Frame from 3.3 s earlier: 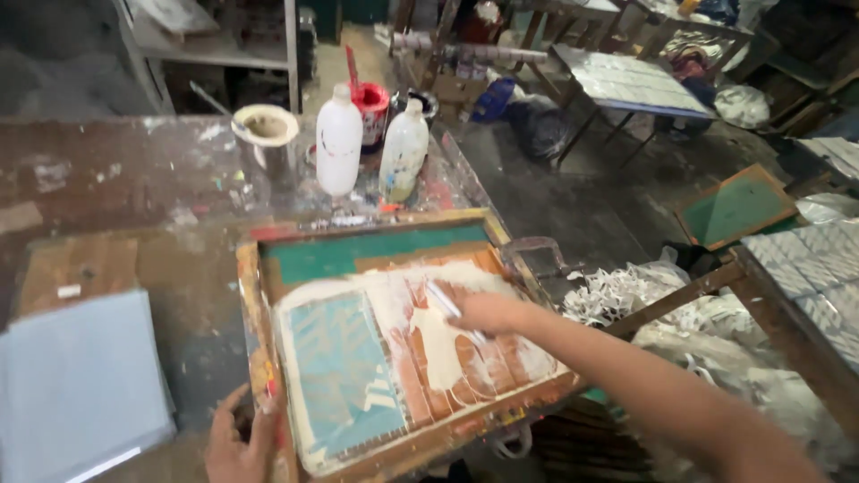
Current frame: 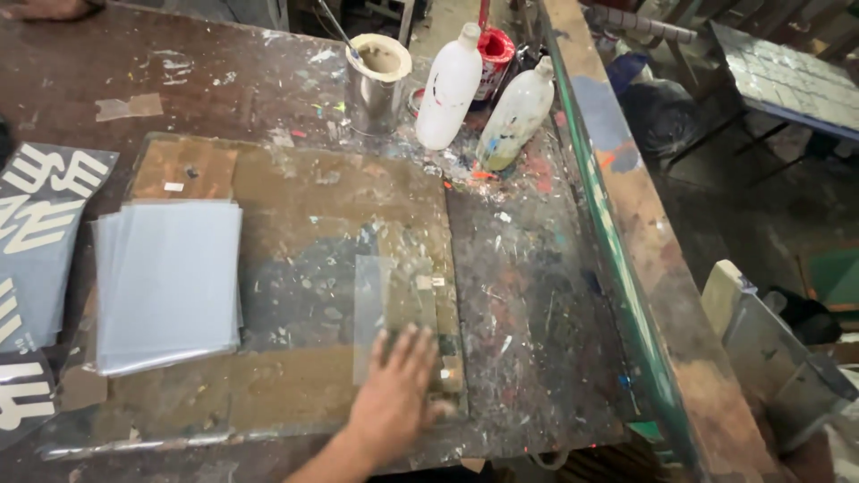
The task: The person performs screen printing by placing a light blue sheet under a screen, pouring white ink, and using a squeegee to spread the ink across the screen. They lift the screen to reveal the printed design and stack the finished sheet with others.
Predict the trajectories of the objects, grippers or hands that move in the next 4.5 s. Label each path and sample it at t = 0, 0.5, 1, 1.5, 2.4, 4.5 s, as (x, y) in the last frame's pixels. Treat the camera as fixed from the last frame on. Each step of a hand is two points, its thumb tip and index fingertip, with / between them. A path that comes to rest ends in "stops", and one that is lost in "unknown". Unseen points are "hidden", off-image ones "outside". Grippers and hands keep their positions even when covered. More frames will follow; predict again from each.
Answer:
wooden screen printing frame: (644, 268) (581, 267) (447, 319) (445, 321) (454, 323) hidden
small metal squeegee: (765, 356) (689, 339) (563, 278) (553, 306) (521, 331) hidden
left hand: (444, 399)/(425, 335) (426, 404)/(420, 346) (292, 327)/(302, 314) (306, 341)/(299, 317) (310, 349)/(298, 324) (351, 379)/(348, 323)
right hand: (810, 399)/(823, 379) (644, 409)/(663, 384) (586, 300)/(577, 276) (540, 311)/(543, 317) (555, 355)/(536, 332) unknown

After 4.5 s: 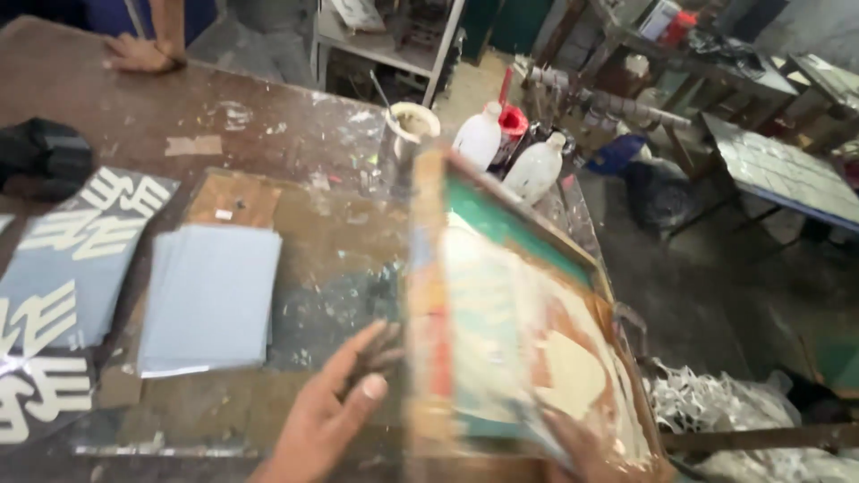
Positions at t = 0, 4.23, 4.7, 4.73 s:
wooden screen printing frame: hidden (518, 313) (468, 338) (466, 338)
small metal squeegee: hidden (556, 379) (554, 314) (556, 319)
left hand: (381, 380)/(378, 330) (379, 385)/(380, 342) (325, 357)/(320, 341) (326, 357)/(321, 341)

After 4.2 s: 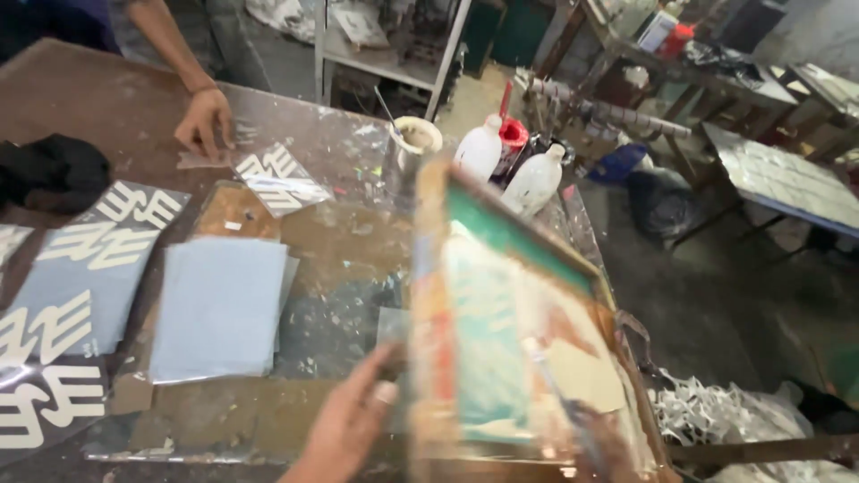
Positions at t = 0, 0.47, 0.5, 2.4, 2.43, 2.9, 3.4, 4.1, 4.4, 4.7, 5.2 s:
wooden screen printing frame: (523, 329) (475, 351) (473, 351) hidden hidden (549, 334) (476, 342) (475, 331) (471, 337) (485, 349) (484, 338)
small metal squeegee: (561, 396) (559, 330) (562, 335) hidden hidden (627, 430) (477, 433) (410, 357) (415, 451) (442, 453) (416, 305)
translucent plastic sheet: (395, 342) hidden hidden (419, 345) (419, 344) (420, 375) stops
left hand: (390, 390)/(391, 350) (337, 363)/(331, 348) (338, 362)/(332, 348) (438, 393)/(405, 336) (440, 400)/(407, 342) (430, 434)/(423, 375) (328, 356)/(332, 345) (335, 365)/(330, 347) (335, 364)/(329, 350) (356, 373)/(333, 349) (393, 336)/(395, 313)
right hand: (579, 463)/(581, 439) (589, 358)/(577, 335) (593, 365)/(579, 340) unknown

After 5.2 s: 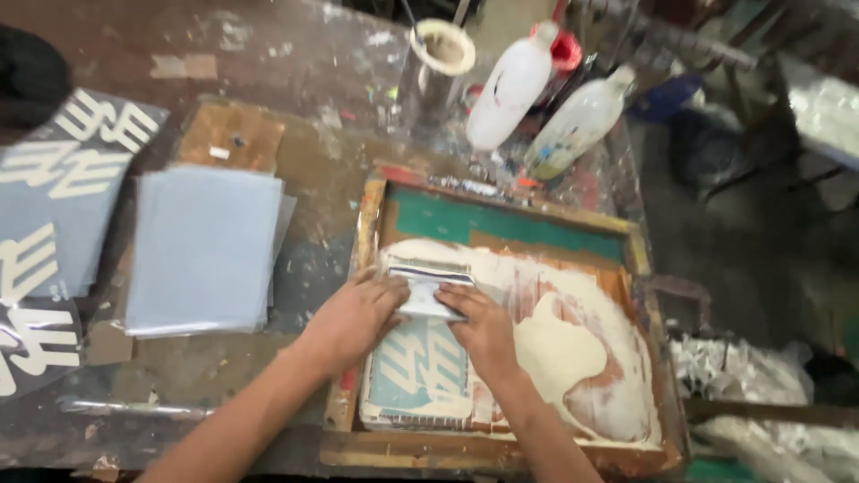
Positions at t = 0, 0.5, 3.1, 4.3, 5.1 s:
wooden screen printing frame: (503, 329) (503, 329) (644, 309) (482, 332) (493, 323)
small metal squeegee: (429, 290) (419, 450) (780, 429) (613, 329) (567, 381)
left hand: (401, 325)/(405, 298) (360, 433)/(346, 391) outside/(481, 396) (325, 341)/(333, 328) (346, 364)/(328, 334)
right hand: (449, 325)/(437, 297) outside/(437, 445) outside/(771, 468) (626, 364)/(627, 337) (591, 414)/(581, 380)

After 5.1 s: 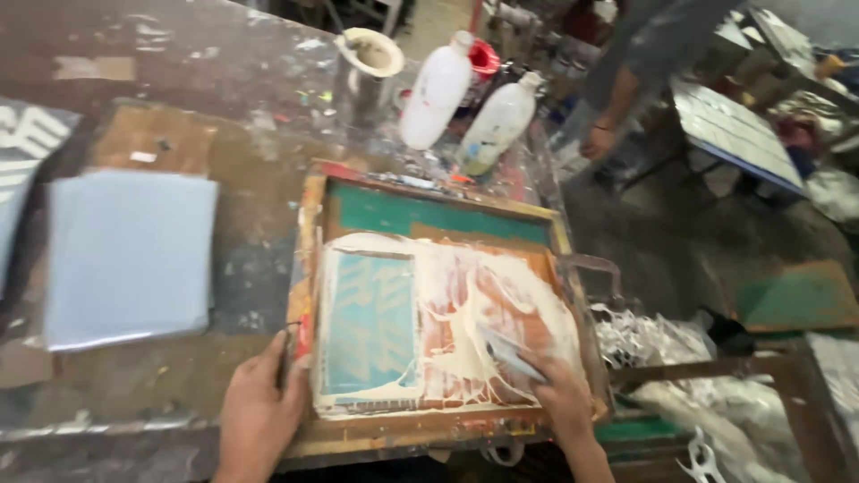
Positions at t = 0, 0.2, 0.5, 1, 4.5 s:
wooden screen printing frame: (440, 306) (451, 311) (453, 301) (453, 301) (510, 288)
small metal squeegee: (511, 353) (474, 382) (378, 276) (381, 422) (561, 403)
left hand: (300, 359)/(279, 333) (316, 356)/(296, 327) (364, 311)/(359, 278) (354, 465)/(350, 419) (389, 384)/(382, 327)
right hand: (534, 379)/(523, 350) (499, 404)/(490, 375) (405, 309)/(394, 293) (418, 450)/(393, 415) (537, 408)/(543, 379)

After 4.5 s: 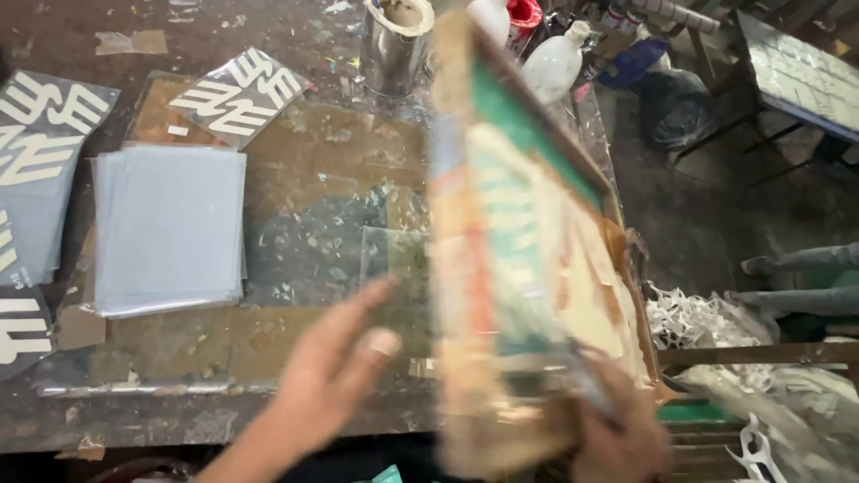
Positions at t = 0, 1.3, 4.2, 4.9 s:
wooden screen printing frame: (537, 255) (467, 277) hidden (450, 275)
small metal squeegee: (588, 380) (395, 385) hidden (588, 323)
left hand: (399, 351)/(394, 292) (320, 371)/(296, 327) (438, 383)/(434, 322) (306, 302)/(301, 283)
right hand: (560, 383)/(569, 353) (437, 415)/(411, 379) unknown

